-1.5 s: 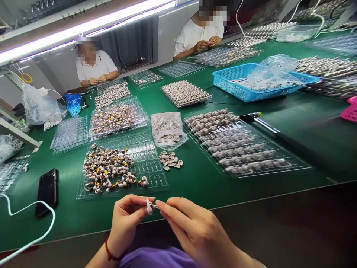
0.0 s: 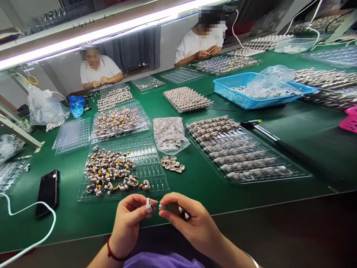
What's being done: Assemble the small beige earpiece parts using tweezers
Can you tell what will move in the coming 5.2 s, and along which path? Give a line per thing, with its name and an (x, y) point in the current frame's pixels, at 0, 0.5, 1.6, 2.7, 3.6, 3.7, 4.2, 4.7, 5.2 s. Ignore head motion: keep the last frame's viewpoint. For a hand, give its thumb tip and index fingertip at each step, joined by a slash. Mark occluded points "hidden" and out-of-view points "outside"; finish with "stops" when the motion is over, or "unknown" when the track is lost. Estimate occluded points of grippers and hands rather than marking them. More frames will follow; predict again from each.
white-tipped tweezers: (184, 213) (188, 213) (186, 213) (180, 209) (225, 153) (236, 131) (187, 159) (160, 186) (180, 202)
beige earpiece: (149, 206) (158, 213) (163, 211) (167, 213) (209, 148) (227, 130) hidden hidden hidden
beige earpiece: (144, 185) (144, 185) (144, 185) (144, 185) (144, 185) (144, 185) (144, 185) (134, 185) (152, 200)
left hand: (153, 206)/(148, 202) (161, 215)/(157, 209) (163, 219)/(162, 212) (162, 219)/(163, 216) (148, 201)/(145, 183) (140, 200)/(138, 185) (126, 197)/(132, 190) (136, 195)/(137, 184) (155, 208)/(151, 195)
right hand: (161, 209)/(160, 207) (162, 214)/(161, 212) (163, 214)/(162, 217) (162, 216)/(159, 218) (208, 152)/(201, 153) (220, 133)/(217, 134) (180, 160)/(174, 158) (145, 189)/(144, 190) (158, 203)/(151, 197)

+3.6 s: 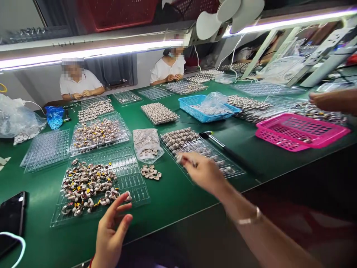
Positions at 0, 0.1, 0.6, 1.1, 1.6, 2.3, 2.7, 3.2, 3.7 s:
white-tipped tweezers: (191, 162) (197, 143) (163, 168) (141, 198) (158, 212) (163, 215) (161, 215) (162, 224) (162, 231)
beige earpiece: (180, 158) (191, 142) hidden hidden hidden hidden hidden hidden hidden
beige earpiece: (127, 197) (127, 197) (127, 197) (116, 201) (133, 214) (134, 215) (136, 217) (136, 219) (136, 221)
left hand: (130, 215)/(127, 196) (122, 215)/(120, 200) (108, 215)/(114, 205) (118, 211)/(119, 199) (137, 222)/(133, 209) (136, 221)/(136, 215) (136, 220)/(138, 215) (138, 222)/(139, 215) (133, 222)/(138, 215)
right hand: (179, 162)/(174, 162) (187, 145)/(185, 145) (158, 170)/(153, 168) (127, 203)/(127, 204) (139, 216)/(132, 211) (143, 217)/(136, 209) (141, 216)/(138, 215) (143, 218)/(137, 217) (143, 220)/(138, 222)

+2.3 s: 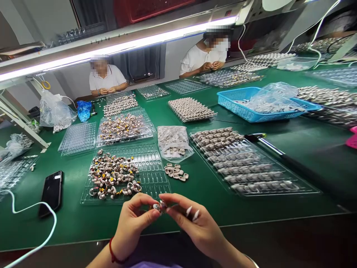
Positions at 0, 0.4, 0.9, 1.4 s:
white-tipped tweezers: (191, 214) (189, 213) (188, 221) (189, 228)
right hand: (167, 210)/(160, 201) (165, 209)/(162, 207) (167, 211)/(160, 209) (167, 214)/(162, 213)

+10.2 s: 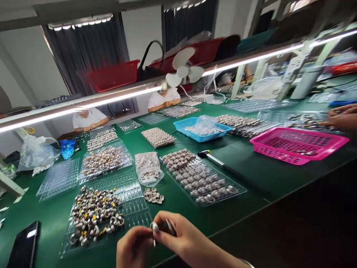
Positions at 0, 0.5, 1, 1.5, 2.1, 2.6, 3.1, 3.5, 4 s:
white-tipped tweezers: (171, 227) (164, 226) (170, 235) (168, 235) (159, 221) (150, 242) (157, 243) (158, 246) (158, 248)
beige earpiece: (155, 229) (148, 227) (148, 236) (150, 236) (140, 240) (144, 245) (145, 248) stops
left hand: (151, 236)/(152, 232) (149, 237)/(147, 233) (147, 240)/(148, 238) (149, 246)/(151, 241) (141, 243)/(143, 239) (140, 248)/(146, 243) stops
right hand: (149, 231)/(157, 235) (144, 230)/(151, 237) (149, 238)/(150, 246) (152, 241)/(154, 246) (150, 229)/(145, 216) (154, 239)/(146, 245) (155, 245)/(149, 249) (153, 250)/(150, 255) (155, 257)/(150, 255)

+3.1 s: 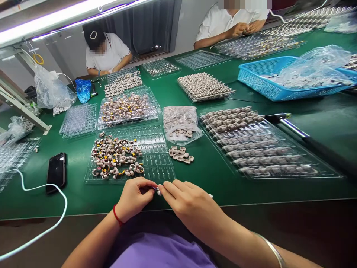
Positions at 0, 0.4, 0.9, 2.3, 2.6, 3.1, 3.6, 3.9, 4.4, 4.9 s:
white-tipped tweezers: (174, 192) (175, 194) (174, 195) (178, 205) (186, 217) (194, 210) (195, 211) (196, 215) (200, 212) (188, 193)
beige earpiece: (158, 191) (157, 193) (157, 192) (162, 204) (170, 209) (173, 206) (173, 205) (174, 208) (174, 209) (166, 200)
left hand: (152, 191)/(160, 189) (153, 191)/(159, 190) (153, 191)/(159, 190) (161, 202)/(162, 194) (172, 206)/(161, 193) (166, 201)/(163, 199) (168, 205)/(163, 199) (171, 205)/(161, 196) (173, 207)/(162, 192) (170, 202)/(167, 200)
right hand: (172, 193)/(164, 194) (169, 197)/(164, 198) (170, 202)/(163, 198) (171, 198)/(163, 203) (176, 201)/(166, 209) (180, 200)/(173, 208) (180, 199)/(172, 208) (179, 202)/(172, 211) (175, 206)/(173, 208) (169, 198)/(170, 187)

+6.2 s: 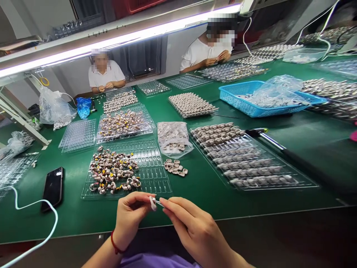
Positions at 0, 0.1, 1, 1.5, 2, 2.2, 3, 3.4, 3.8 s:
white-tipped tweezers: (163, 205) (163, 205) (160, 203) (162, 205) (186, 174) (188, 180) (190, 211) (189, 213) (191, 208)
beige earpiece: (153, 203) (153, 203) (148, 198) (149, 202) (151, 198) (153, 200) (160, 209) (159, 204) (164, 202)
small beige cap: hidden hidden hidden hidden (180, 169) (178, 176) (166, 210) (164, 206) hidden
left hand: (154, 205)/(153, 203) (154, 206)/(153, 203) (152, 202)/(147, 195) (154, 204)/(147, 198) (153, 201)/(150, 197) (157, 202)/(153, 198) (165, 213)/(160, 208) (163, 209)/(163, 204) (164, 212)/(160, 202)
right hand: (170, 209)/(159, 201) (170, 209)/(158, 201) (164, 209)/(155, 200) (169, 211)/(154, 202) (182, 170)/(180, 171) (179, 178)/(176, 180) (168, 209)/(165, 209) (168, 207)/(164, 206) (168, 205)/(165, 206)

